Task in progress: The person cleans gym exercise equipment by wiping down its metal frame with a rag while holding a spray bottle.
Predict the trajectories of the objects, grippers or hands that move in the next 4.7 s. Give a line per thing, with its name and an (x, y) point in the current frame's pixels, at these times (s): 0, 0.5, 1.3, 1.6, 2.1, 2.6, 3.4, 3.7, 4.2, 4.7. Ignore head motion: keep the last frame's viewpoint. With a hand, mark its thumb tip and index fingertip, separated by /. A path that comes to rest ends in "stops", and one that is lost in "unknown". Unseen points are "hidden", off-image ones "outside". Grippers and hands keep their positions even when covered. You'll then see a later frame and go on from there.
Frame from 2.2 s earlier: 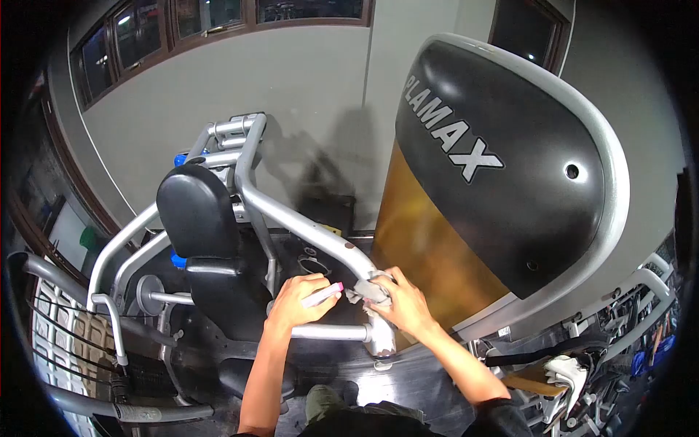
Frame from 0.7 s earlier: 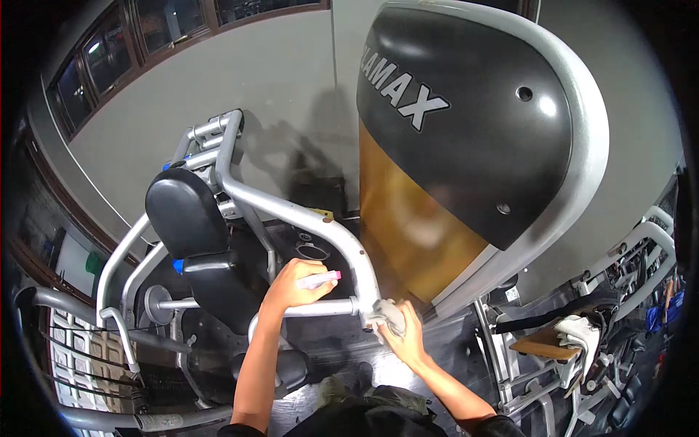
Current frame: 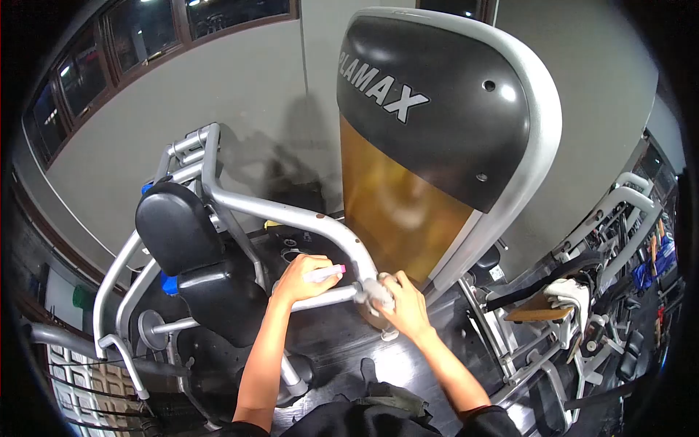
spray bottle with pink nozzle: (320, 275) (319, 273) (320, 273) (316, 275) (310, 278) (286, 283) (282, 286) stops
gray rag: (375, 293) (384, 318) (392, 304) (394, 287) (402, 289) (325, 287) (349, 299) (340, 293) (351, 287) (345, 295)
left hand: (338, 277)/(329, 276) (338, 278)/(335, 276) (338, 278)/(335, 274) (337, 281)/(336, 277) (338, 287)/(324, 284) (306, 276)/(299, 274) (302, 279)/(297, 278) (303, 284)/(298, 281) (301, 284)/(295, 283) (298, 283)/(294, 281)
right hand: (375, 303)/(380, 282) (371, 318)/(388, 308) (387, 304)/(395, 294) (386, 297)/(394, 276) (400, 299)/(398, 276) (326, 287)/(338, 274) (361, 293)/(345, 286) (356, 298)/(341, 282) (362, 301)/(351, 283) (351, 313)/(346, 288)

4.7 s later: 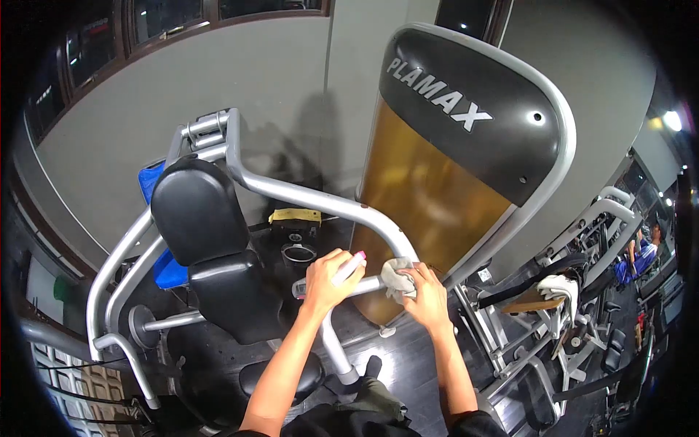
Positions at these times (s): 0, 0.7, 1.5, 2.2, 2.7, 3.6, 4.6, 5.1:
spray bottle with pink nozzle: (342, 272) (341, 271) (341, 268) (341, 269) (337, 269) (308, 299) (311, 314) (313, 331)
gray rag: (398, 279) (380, 280) (381, 292) (376, 313) (369, 316) (373, 279) (363, 271) (326, 300)
left hand: (362, 266)/(357, 265) (361, 263)/(354, 263) (360, 259)/(351, 264) (360, 260)/(351, 263) (356, 260)/(349, 262) (318, 280)/(314, 288) (315, 294)/(310, 296) (314, 312)/(311, 320)
right hand: (404, 295)/(400, 271) (381, 279)/(383, 265) (376, 305)/(388, 287) (386, 294)/(382, 287) (368, 296)/(362, 292) (372, 288)/(376, 269) (355, 278)/(349, 279) (337, 306)/(313, 292)

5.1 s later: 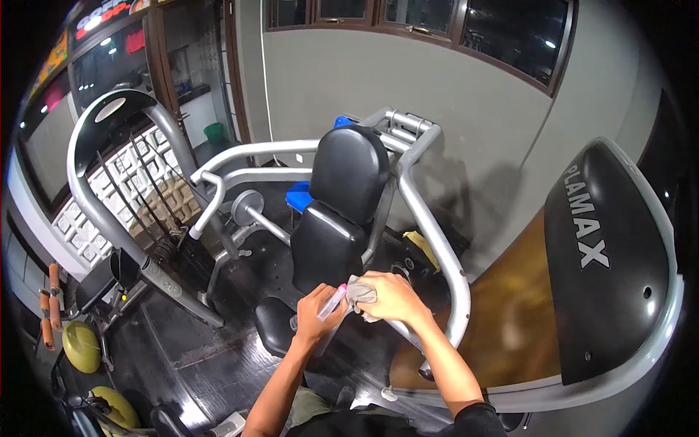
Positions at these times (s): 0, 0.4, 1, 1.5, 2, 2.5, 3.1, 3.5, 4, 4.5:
spray bottle with pink nozzle: (330, 305) (323, 317) (320, 315) (312, 316) stops
gray rag: (362, 297) (375, 298) (370, 297) (363, 297) (353, 312) (348, 338) (359, 335) (354, 335) (349, 341) (343, 349)
left hand: (345, 296)/(337, 298) (338, 306)/(330, 306) (334, 304)/(329, 305) (323, 304)/(317, 307) (325, 305)/(319, 312) stops
right hand: (361, 307)/(361, 285) (375, 305)/(373, 289) (365, 305)/(367, 291) (365, 309)/(366, 292) (363, 332)/(353, 306) (341, 340)/(344, 329) (368, 316)/(360, 312) (353, 321)/(346, 318) (345, 334)/(340, 331) (337, 345)/(334, 343)

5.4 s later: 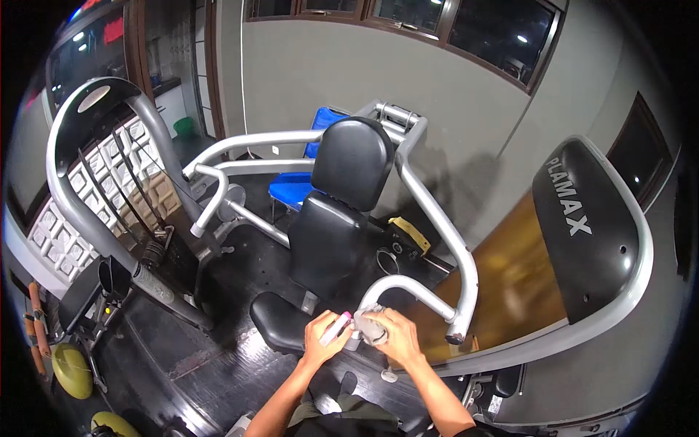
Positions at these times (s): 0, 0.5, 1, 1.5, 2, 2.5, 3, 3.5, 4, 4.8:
gray rag: (370, 326) (362, 314) (353, 289) (355, 281) (366, 319) (379, 313) (381, 322) (377, 325) (375, 327) (378, 340)
left hand: (350, 325)/(344, 321) (357, 342)/(343, 329) stops
right hand: (373, 334)/(366, 316) (372, 318)/(366, 304) (362, 295)/(366, 280) (366, 294)/(367, 274) (374, 328)/(361, 315) (379, 329)/(371, 308) (369, 319)/(376, 309) (378, 315)/(375, 309) (377, 312)/(363, 309) (377, 327)/(371, 325)

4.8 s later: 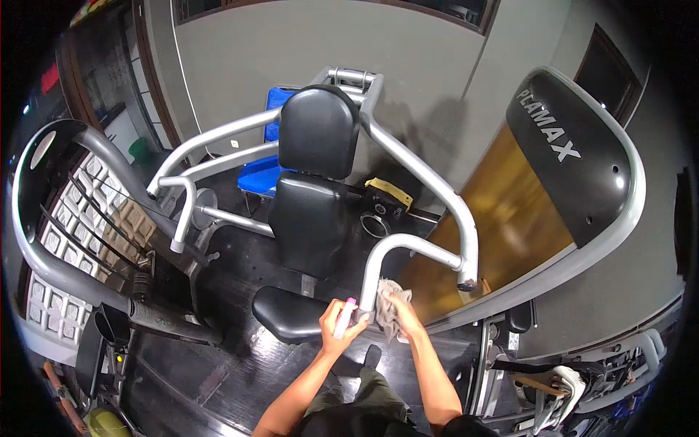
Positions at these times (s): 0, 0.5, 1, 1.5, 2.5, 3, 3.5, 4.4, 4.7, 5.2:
spray bottle with pink nozzle: (343, 320) (341, 320) (337, 314) (335, 314) (312, 315) (302, 323) (306, 324) (317, 321) (317, 321) (330, 323)
gray rag: (390, 306) (381, 318) (372, 330) (374, 326) (388, 330) (341, 321) (371, 321) (380, 344) (366, 343) (390, 340)
left hand: (366, 315)/(353, 309) (365, 317)/(353, 310) (362, 313)/(354, 308) (359, 314)/(353, 310) (331, 306)/(325, 312) (319, 313)/(317, 316) (324, 313)/(321, 317) (334, 311)/(330, 316) (335, 312)/(333, 316) (348, 314)/(346, 316)
right hand: (386, 293)/(378, 293) (374, 314)/(382, 309) (377, 314)/(368, 309) (380, 312)/(376, 304) (377, 335)/(382, 317) (356, 324)/(352, 311) (377, 334)/(369, 316) (382, 332)/(370, 330) (370, 331)/(361, 330) (385, 329)/(376, 328)

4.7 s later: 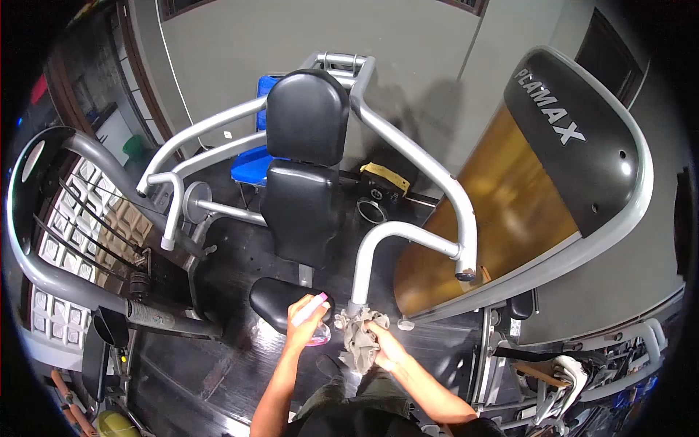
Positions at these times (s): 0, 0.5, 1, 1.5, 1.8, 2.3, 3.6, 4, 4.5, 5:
spray bottle with pink nozzle: (309, 315) (322, 317) (323, 351) (292, 400) (237, 400) (159, 340) (146, 269) (143, 270) (148, 264) (152, 256)
gray rag: (360, 336) (385, 334) (380, 337) (344, 361) (297, 358) (234, 311) (161, 248) (160, 249) (179, 256) (192, 265)
left hand: (328, 305)/(325, 309) (340, 307)/(338, 309) (337, 335)/(335, 342) (298, 382)/(301, 387) (239, 380)/(244, 384) (161, 322)/(165, 329) (153, 255)/(155, 261) (149, 258)/(151, 263) (153, 252)/(155, 258) (161, 246)/(160, 250)
right hand: (364, 324)/(355, 323) (379, 322)/(370, 321) (380, 324)/(370, 325) (341, 353)/(326, 352) (286, 347)/(274, 348) (226, 305)/(223, 296) (169, 255)/(157, 239) (167, 245)/(168, 240) (192, 259)/(173, 254) (190, 251)/(190, 251)

